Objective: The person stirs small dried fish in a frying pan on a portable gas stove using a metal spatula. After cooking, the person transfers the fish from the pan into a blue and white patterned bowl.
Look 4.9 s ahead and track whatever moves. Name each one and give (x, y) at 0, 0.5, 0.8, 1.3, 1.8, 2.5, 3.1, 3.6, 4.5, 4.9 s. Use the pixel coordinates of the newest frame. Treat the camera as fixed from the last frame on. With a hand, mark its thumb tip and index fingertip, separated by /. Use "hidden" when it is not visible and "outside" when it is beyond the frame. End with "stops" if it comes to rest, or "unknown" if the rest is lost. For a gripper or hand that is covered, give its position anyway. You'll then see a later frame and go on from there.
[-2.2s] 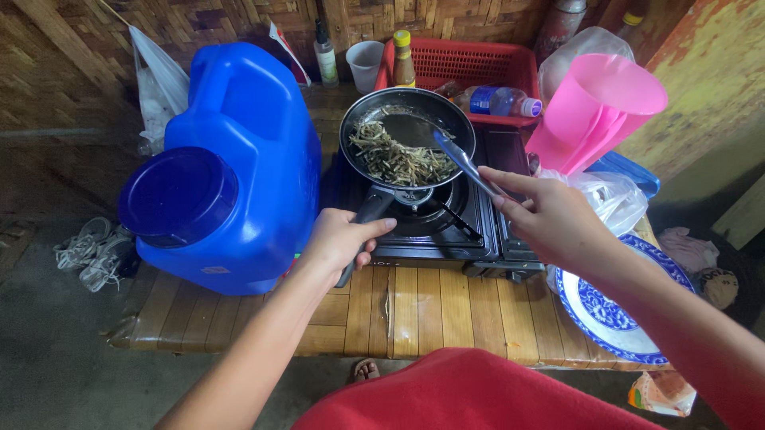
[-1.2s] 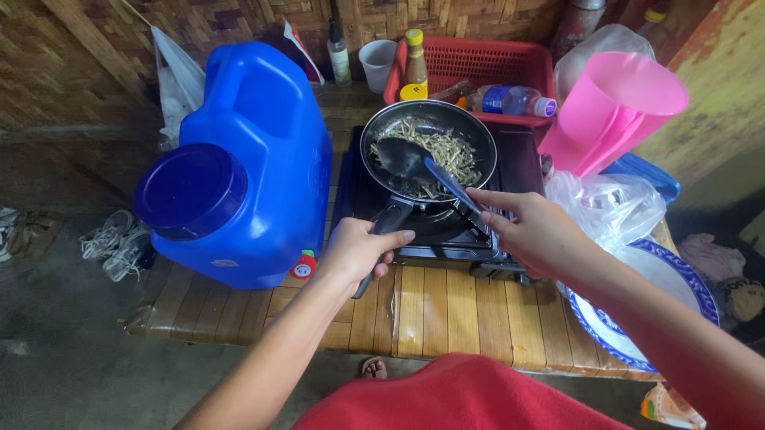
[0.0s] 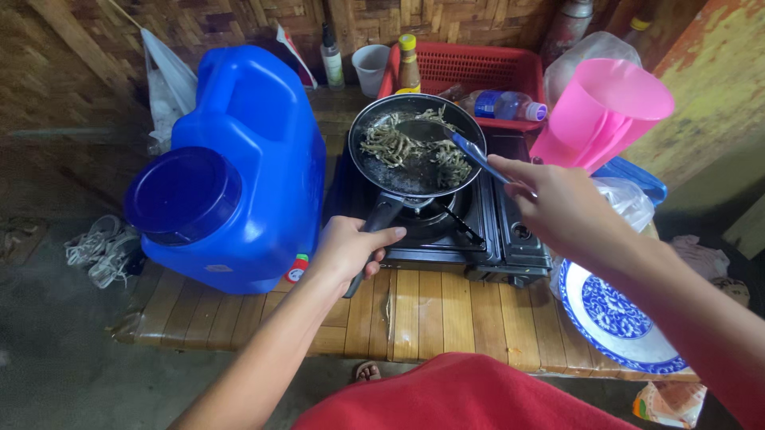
black frying pan with small dried fish: (416, 148) (427, 166) (426, 168) (427, 166) (424, 163) (416, 157) (416, 157) (415, 176) (415, 170) (415, 167)
long metal spoon spatula: (480, 160) (471, 170) (486, 145) (492, 142) (490, 144) (462, 201) (465, 177) (507, 174) (477, 177) (480, 189)
left hand: (402, 234)/(383, 248) (402, 251)/(387, 264) (401, 253)/(382, 265) (399, 254)/(379, 265) (395, 249)/(372, 263) (394, 238)/(376, 250) (396, 238)/(377, 250) (393, 263)/(376, 275) (390, 258)/(372, 272) (384, 246)/(369, 263)
right hand: (508, 187)/(485, 151) (496, 196)/(474, 163) (508, 166)/(487, 135) (522, 168)/(503, 138) (506, 162)/(492, 133) (480, 218)/(462, 199) (492, 202)/(481, 179) (531, 195)/(513, 178) (493, 201)/(484, 172) (506, 217)/(492, 186)

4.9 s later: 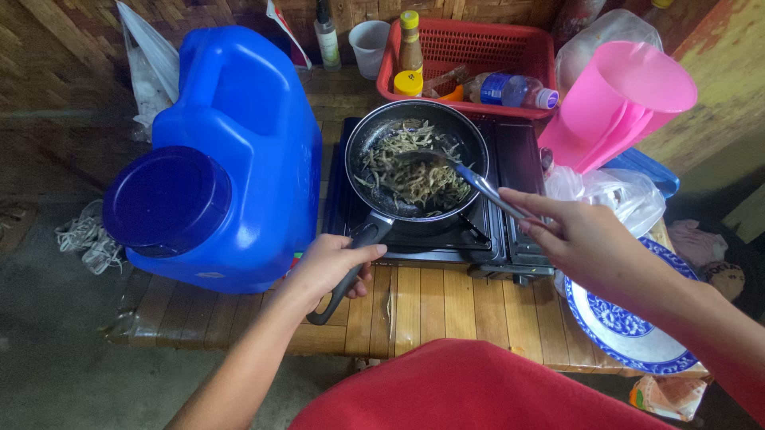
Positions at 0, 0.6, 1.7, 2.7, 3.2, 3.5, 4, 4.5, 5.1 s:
black frying pan with small dried fish: (416, 162) (418, 162) (416, 154) (415, 161) (414, 155) (424, 158) (423, 158) (405, 146) (401, 144)
long metal spoon spatula: (488, 191) (502, 161) (473, 194) (482, 185) (483, 192) (466, 211) (469, 206) (487, 207) (510, 168)
left hand: (381, 248)/(366, 266) (403, 255)/(385, 262) (419, 231)/(398, 249) (395, 243)/(376, 256) (398, 238)/(377, 250) (403, 240)/(384, 254) (408, 242)/(388, 255) (396, 234)/(372, 248) (397, 232)/(374, 247)
right hand: (516, 223)/(501, 187) (518, 183)/(504, 155) (489, 220)/(468, 178) (504, 212)/(486, 181) (505, 221)/(492, 191) (489, 231)/(471, 212) (481, 215)/(459, 191) (521, 228)/(499, 205) (567, 185)/(540, 165)

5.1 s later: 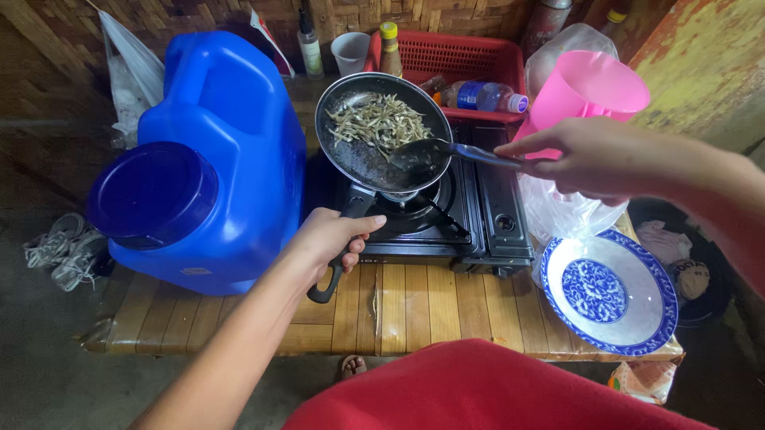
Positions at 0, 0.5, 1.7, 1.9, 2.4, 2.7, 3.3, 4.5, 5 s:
black frying pan with small dried fish: (384, 136) (398, 143) (407, 154) (397, 147) (395, 147) (403, 151) (407, 158) (380, 147) (393, 154)
long metal spoon spatula: (484, 156) (462, 159) (463, 128) (478, 151) (453, 171) (463, 156) (484, 147) (476, 155) (473, 152)
left hand: (382, 220)/(360, 235) (392, 226)/(369, 241) (389, 239)/(368, 250) (384, 232)/(363, 245) (382, 227)/(359, 241) (386, 232)/(365, 244) (378, 240)/(351, 248) (377, 227)/(357, 242) (387, 233)/(366, 248)
right hand: (535, 169)/(511, 153) (485, 182)/(463, 148) (482, 143)/(463, 115) (498, 173)/(488, 148) (479, 190)/(462, 169) (477, 174)/(465, 152) (521, 168)/(499, 142) (497, 174)/(480, 151) (484, 168)/(473, 143)

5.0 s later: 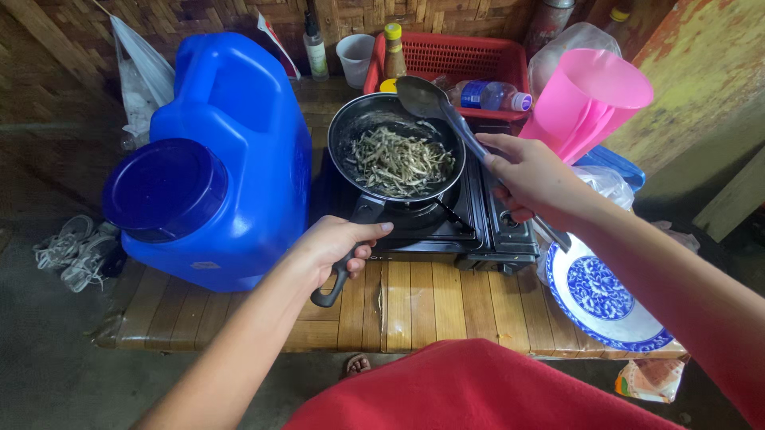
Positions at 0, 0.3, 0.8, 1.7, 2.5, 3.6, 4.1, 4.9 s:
black frying pan with small dried fish: (396, 149) (388, 143) (387, 140) (403, 155) (402, 158) (408, 152) (413, 153) (415, 162)
long metal spoon spatula: (475, 146) (467, 182) (442, 186) (497, 158) (466, 178) (503, 147) (487, 159) (474, 165)
left hand: (390, 226)/(370, 241) (393, 221)/(374, 238) (388, 214)/(367, 230) (382, 241)/(363, 249) (388, 234)/(366, 248) stops
right hand: (485, 161)/(474, 138) (478, 192)/(467, 174) (459, 200)/(442, 182) (522, 173)/(501, 157) (488, 202)/(474, 177) (520, 162)/(501, 146) (495, 170)/(487, 146) (496, 188)/(500, 179)

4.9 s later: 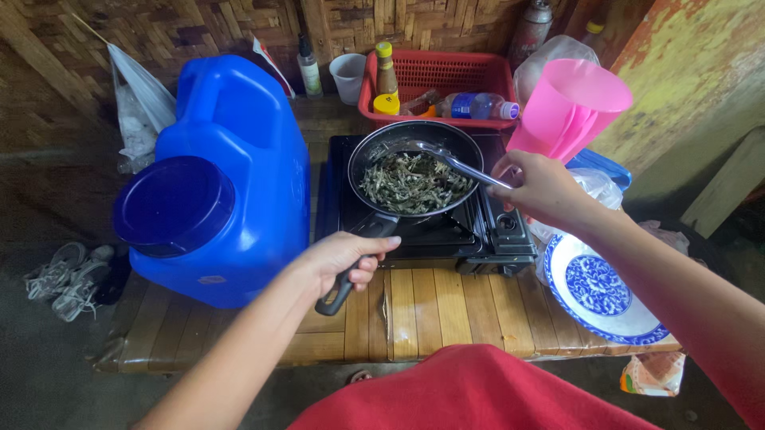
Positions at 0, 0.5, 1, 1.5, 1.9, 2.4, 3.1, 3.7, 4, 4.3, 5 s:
long metal spoon spatula: (471, 172) (480, 183) (483, 192) (474, 195) (486, 186) (459, 192) (480, 166) (475, 181) (472, 187) (486, 161) (469, 184)
right hand: (493, 193)/(497, 184) (514, 211)/(499, 184) (512, 212)/(493, 196) (499, 214)/(478, 202) (512, 203)/(494, 195) (492, 206)/(473, 196) (502, 185)/(487, 167) (507, 196)/(485, 177) (502, 202)/(484, 194) (493, 172)/(481, 150) (486, 197)/(466, 181)

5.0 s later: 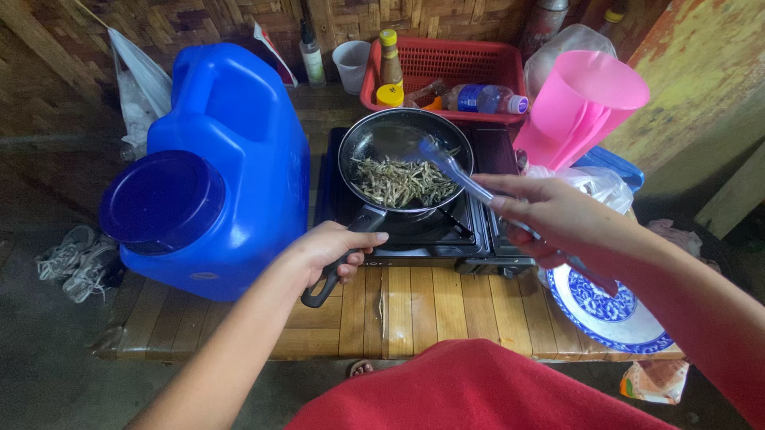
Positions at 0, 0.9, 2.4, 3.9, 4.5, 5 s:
long metal spoon spatula: (471, 186) (486, 173) (464, 190) (466, 157) (441, 174) (470, 166)
right hand: (487, 202)/(467, 182) (495, 190)/(487, 168) (478, 203)/(460, 187) (510, 177)/(481, 156) (495, 193)/(463, 170) (543, 180)/(511, 161)

